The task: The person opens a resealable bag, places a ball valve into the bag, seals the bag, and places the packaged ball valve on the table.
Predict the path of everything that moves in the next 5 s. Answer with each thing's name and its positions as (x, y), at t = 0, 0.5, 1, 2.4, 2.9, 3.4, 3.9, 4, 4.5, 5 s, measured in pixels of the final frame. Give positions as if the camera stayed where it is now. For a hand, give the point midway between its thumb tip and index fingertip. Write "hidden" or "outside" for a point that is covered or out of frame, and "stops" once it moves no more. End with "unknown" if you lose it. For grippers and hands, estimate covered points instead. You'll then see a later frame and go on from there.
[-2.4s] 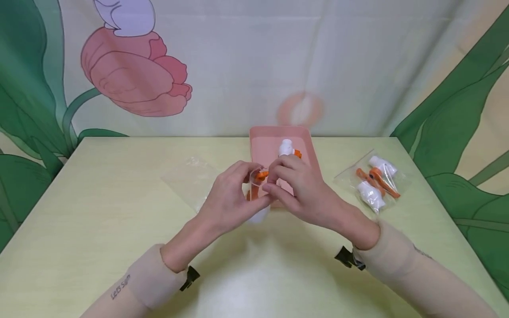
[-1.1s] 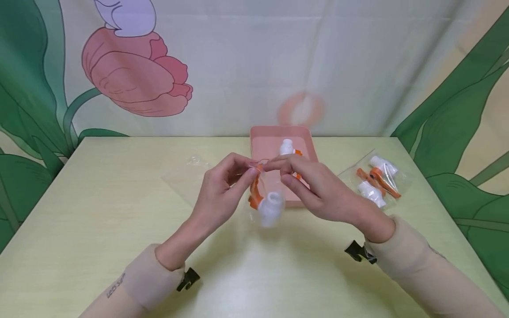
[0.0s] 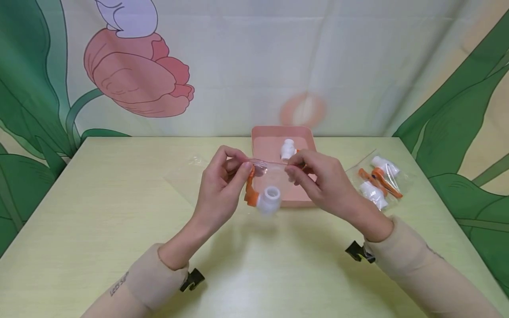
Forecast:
clear bag containing a white and orange valve: (266, 193) (265, 195) (262, 195) (268, 193) (271, 192) (277, 195) (271, 197) (272, 197) (277, 199) (279, 204)
left hand: (244, 163) (243, 160) (244, 163) (253, 169) (253, 170) (260, 176) (260, 176) (260, 176) (262, 177) (270, 181)
right hand: (278, 171) (276, 171) (273, 177) (278, 173) (281, 174) (280, 175) (275, 177) (272, 177) stops

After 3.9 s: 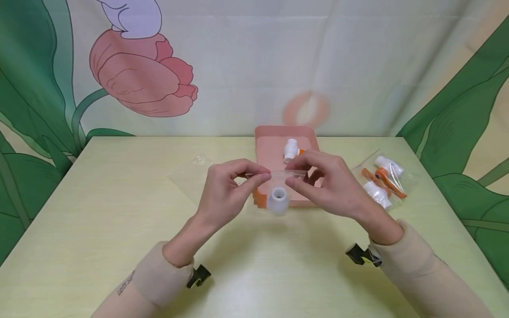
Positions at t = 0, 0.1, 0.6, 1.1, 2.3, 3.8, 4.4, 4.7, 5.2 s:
clear bag containing a white and orange valve: (274, 196) (275, 196) (279, 199) (282, 203) (278, 201) (284, 177) (287, 182) (295, 184) (326, 187)
left hand: (263, 175) (263, 175) (265, 176) (272, 181) (256, 185) (257, 162) (260, 168) (260, 168) (243, 193)
right hand: (278, 177) (275, 177) (275, 178) (275, 181) (286, 181) (273, 179) (276, 183) (285, 190) (313, 193)

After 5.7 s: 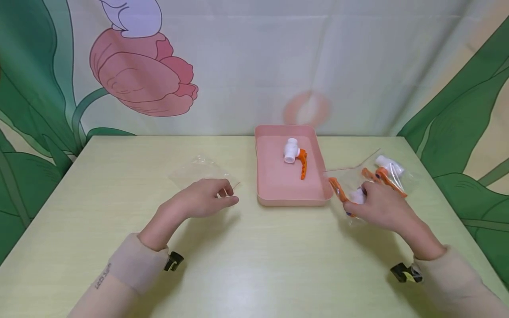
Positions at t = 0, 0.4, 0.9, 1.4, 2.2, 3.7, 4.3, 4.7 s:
clear bag containing a white and orange valve: (351, 193) (354, 196) (351, 181) (349, 169) (345, 169) (352, 174) stops
clear resealable bag: (201, 174) (201, 174) (201, 174) (201, 174) (205, 178) (272, 192) (272, 195) (270, 200)
clear bag containing a white and orange valve: (370, 177) (370, 177) (373, 170) (373, 162) (379, 170) stops
clear bag containing a white and orange valve: (389, 171) (389, 171) (392, 165) (395, 160) stops
left hand: (231, 194) (231, 197) (231, 198) (228, 197) (214, 195) (246, 197) (247, 190) (252, 193)
right hand: (337, 199) (340, 199) (338, 188) (335, 180) (335, 171) (262, 197) (266, 203) (261, 202)

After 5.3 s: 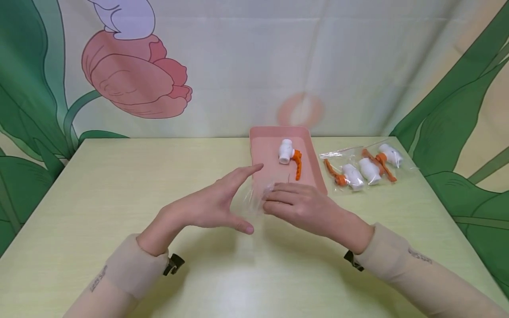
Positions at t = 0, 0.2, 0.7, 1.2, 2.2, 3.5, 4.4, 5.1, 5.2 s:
clear resealable bag: (254, 200) (254, 200) (254, 198) (253, 191) (251, 187) (255, 192) stops
white ball valve with orange handle: (288, 154) (288, 154) (288, 154) (288, 154) (288, 154) (287, 152) (288, 164) (289, 167) (289, 168)
left hand: (253, 191) (253, 194) (252, 195) (248, 189) (241, 186) (242, 191) stops
right hand: (260, 203) (261, 206) (264, 211) (264, 205) (276, 183) (279, 156) (284, 157) (285, 161) (285, 162)

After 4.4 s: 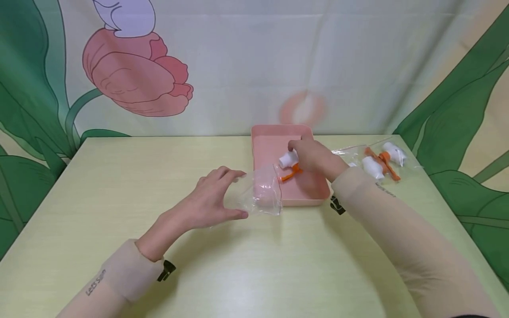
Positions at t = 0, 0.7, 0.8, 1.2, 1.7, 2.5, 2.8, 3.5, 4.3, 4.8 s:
clear resealable bag: (254, 192) (253, 192) (253, 191) (251, 191) (249, 190) (242, 184) (243, 184) (249, 180) (260, 183) (264, 184)
white ball valve with orange handle: (290, 163) (291, 166) (291, 167) (288, 162) (290, 154) (304, 146) (301, 153) (285, 164) (270, 174) (264, 180)
left hand: (241, 191) (241, 191) (240, 191) (240, 191) (238, 189) (232, 184) (233, 183) (238, 181) (248, 184) (255, 186)
right hand: (285, 156) (287, 160) (287, 161) (285, 158) (285, 148) (301, 141) (299, 146) (286, 155) (272, 164) (269, 168)

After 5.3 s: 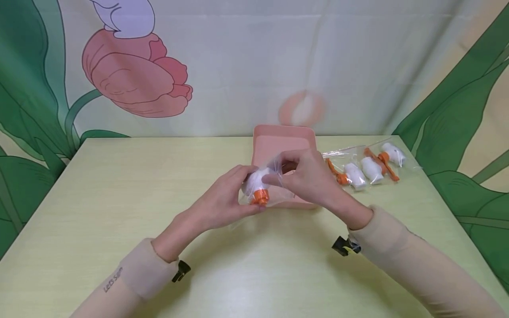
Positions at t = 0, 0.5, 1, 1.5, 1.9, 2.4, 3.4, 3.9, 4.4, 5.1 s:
clear resealable bag: (263, 185) (262, 186) (261, 185) (261, 181) (258, 178) (258, 183) (269, 199) (270, 199) (273, 186) (271, 191)
white ball valve with orange handle: (258, 186) (258, 188) (256, 188) (253, 182) (250, 180) (254, 182) (267, 200) (268, 201) (267, 192) (261, 194)
left hand: (256, 186) (260, 189) (258, 188) (253, 182) (250, 179) (253, 179) (254, 160) (253, 164) (248, 160) (254, 164)
right hand: (260, 175) (257, 177) (257, 176) (264, 170) (268, 167) (263, 165) (269, 171) (273, 173) (282, 168) (267, 166)

